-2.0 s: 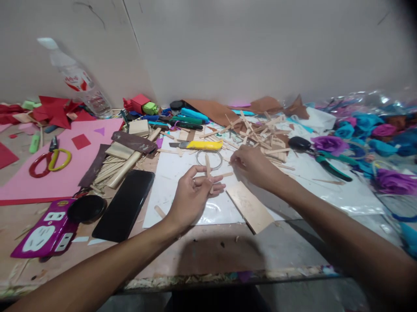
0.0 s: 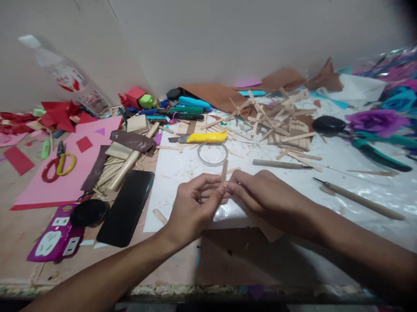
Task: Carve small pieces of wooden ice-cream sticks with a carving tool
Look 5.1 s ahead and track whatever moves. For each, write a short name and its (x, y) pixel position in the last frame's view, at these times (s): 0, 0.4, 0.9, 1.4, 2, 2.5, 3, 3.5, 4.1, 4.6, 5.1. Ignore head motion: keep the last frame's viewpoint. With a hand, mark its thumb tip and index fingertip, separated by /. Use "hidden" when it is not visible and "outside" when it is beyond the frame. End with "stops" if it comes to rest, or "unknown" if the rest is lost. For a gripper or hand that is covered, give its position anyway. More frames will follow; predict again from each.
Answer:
right hand: (228, 187)/(237, 195) (232, 195)/(232, 198) (230, 189)/(235, 196) (227, 186)/(230, 197) (227, 188)/(232, 199) (230, 183)/(236, 192) (234, 183)/(240, 193) (231, 188)/(233, 193) (230, 189)/(231, 193) (237, 175)/(250, 191) (235, 173)/(223, 166)

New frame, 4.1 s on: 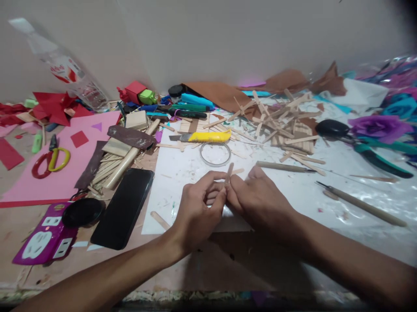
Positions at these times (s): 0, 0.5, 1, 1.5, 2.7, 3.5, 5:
wooden ice-cream stick: (229, 176) (227, 175) (230, 180) (219, 187) (231, 188) stops
left hand: (229, 190)/(233, 180) (236, 187)/(229, 181) (238, 189)/(229, 189) (227, 187)/(225, 188) (236, 191)/(231, 194) (233, 190)/(232, 195) (232, 194)/(230, 200)
right hand: (234, 190)/(234, 194) (243, 176)/(256, 193) (241, 174)/(228, 167) (251, 176)/(244, 183) (239, 191)/(239, 193) (243, 189)/(242, 197) (239, 192)/(240, 198)

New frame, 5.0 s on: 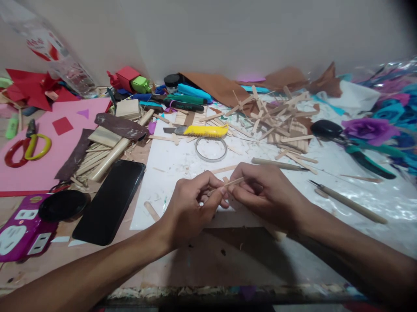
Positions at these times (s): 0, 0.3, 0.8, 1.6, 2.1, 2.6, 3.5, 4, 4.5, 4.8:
wooden ice-cream stick: (225, 185) (226, 185) (234, 188) (230, 201) (230, 200) (233, 204) (227, 188) stops
left hand: (226, 190)/(224, 196) (226, 189)/(223, 194) (235, 193)/(228, 201) (238, 202)/(228, 213) (236, 203)/(227, 213) (239, 210)/(229, 217) (235, 191)/(227, 204) (230, 190)/(226, 194) stops
right hand: (233, 188)/(234, 194) (234, 190)/(232, 194) (240, 192)/(235, 200) (239, 203)/(246, 209) (239, 203)/(241, 207) unknown

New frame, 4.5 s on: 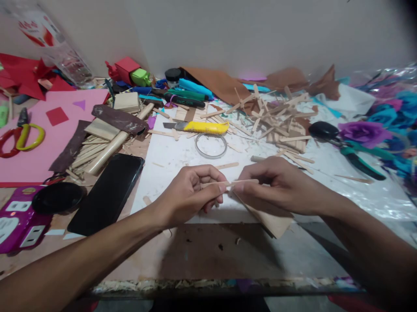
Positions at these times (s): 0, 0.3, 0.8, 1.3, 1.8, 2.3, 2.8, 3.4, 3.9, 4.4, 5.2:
wooden ice-cream stick: (228, 184) (229, 184) (227, 184) (225, 186) (224, 190) (223, 191) (226, 187) (225, 190) (225, 186) (224, 182) hidden
left hand: (233, 185)/(224, 189) (232, 186)/(226, 191) (234, 183)/(226, 191) (229, 185)/(224, 193) (226, 184)/(221, 199) (231, 186)/(221, 198) (232, 187)/(222, 197) (235, 196)/(222, 201) (234, 186)/(224, 196) (230, 185)/(222, 193) (206, 170)/(210, 157)
right hand: (235, 188)/(248, 201) (234, 189)/(255, 204) (237, 187)/(236, 191) (231, 188)/(236, 192) (230, 188)/(241, 199) (234, 195)/(240, 204) (232, 188)/(236, 195) (236, 193)/(237, 194) (237, 186)/(234, 193) (232, 176)/(230, 185) (242, 157)/(240, 157)

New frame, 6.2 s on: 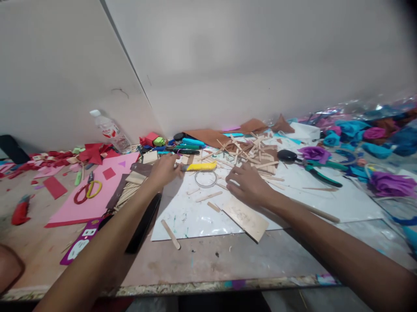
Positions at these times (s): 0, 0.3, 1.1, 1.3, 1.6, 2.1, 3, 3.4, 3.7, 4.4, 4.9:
flat wooden board: (244, 218) (244, 218) (244, 218) (244, 218) (244, 218) (232, 216) (238, 220) (234, 218) (235, 213) stops
wooden-handled carving tool: hidden hidden hidden hidden hidden hidden (232, 192) (237, 196) (250, 170) (253, 182) (255, 179)
small metal ruler: hidden hidden hidden hidden (161, 163) (217, 191) (219, 211) (219, 221) (224, 225) (223, 219) (222, 220)
left hand: (184, 166)/(181, 160) (185, 165)/(182, 161) (176, 185)/(175, 186) (169, 182)/(169, 184) (161, 168)/(165, 167) (208, 193)/(207, 199) (239, 264)/(229, 224) (233, 240)/(228, 221) (237, 259)/(239, 224) (239, 258)/(244, 223) (234, 257)/(245, 223)
right hand: (229, 184)/(228, 185) (226, 184)/(227, 186) (226, 184)/(225, 183) (227, 183)/(225, 180) (233, 185)/(235, 184) (235, 193)/(238, 188) (226, 197)/(227, 195) (229, 197)/(228, 201) (237, 164)/(236, 184) (253, 158)/(250, 191) (256, 153)/(254, 188)

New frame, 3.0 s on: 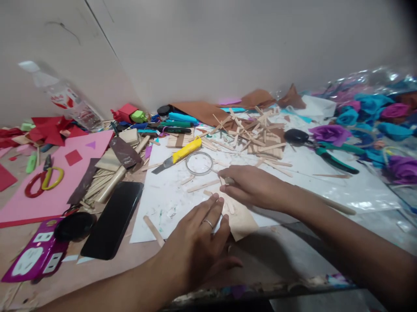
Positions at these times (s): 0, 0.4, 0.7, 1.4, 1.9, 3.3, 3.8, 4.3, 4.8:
flat wooden board: (238, 218) (234, 215) (234, 209) stops
wooden-handled carving tool: (229, 180) (234, 185) (256, 155) (257, 172) (259, 168) (252, 187) (258, 188) stops
small metal ruler: (214, 205) (214, 217) (219, 221) (219, 214) stops
left hand: (237, 266)/(226, 221) (231, 239)/(226, 218) (236, 262)/(239, 220) (238, 262)/(244, 219) (232, 260)/(246, 220) (233, 261)/(244, 222) stops
right hand: (223, 188)/(223, 185) (227, 189)/(225, 192) (245, 147)/(239, 174) (276, 136)/(261, 184) (279, 128)/(265, 180) (255, 170)/(263, 200) (267, 162)/(268, 202) (262, 164)/(268, 203) (257, 165)/(267, 201)

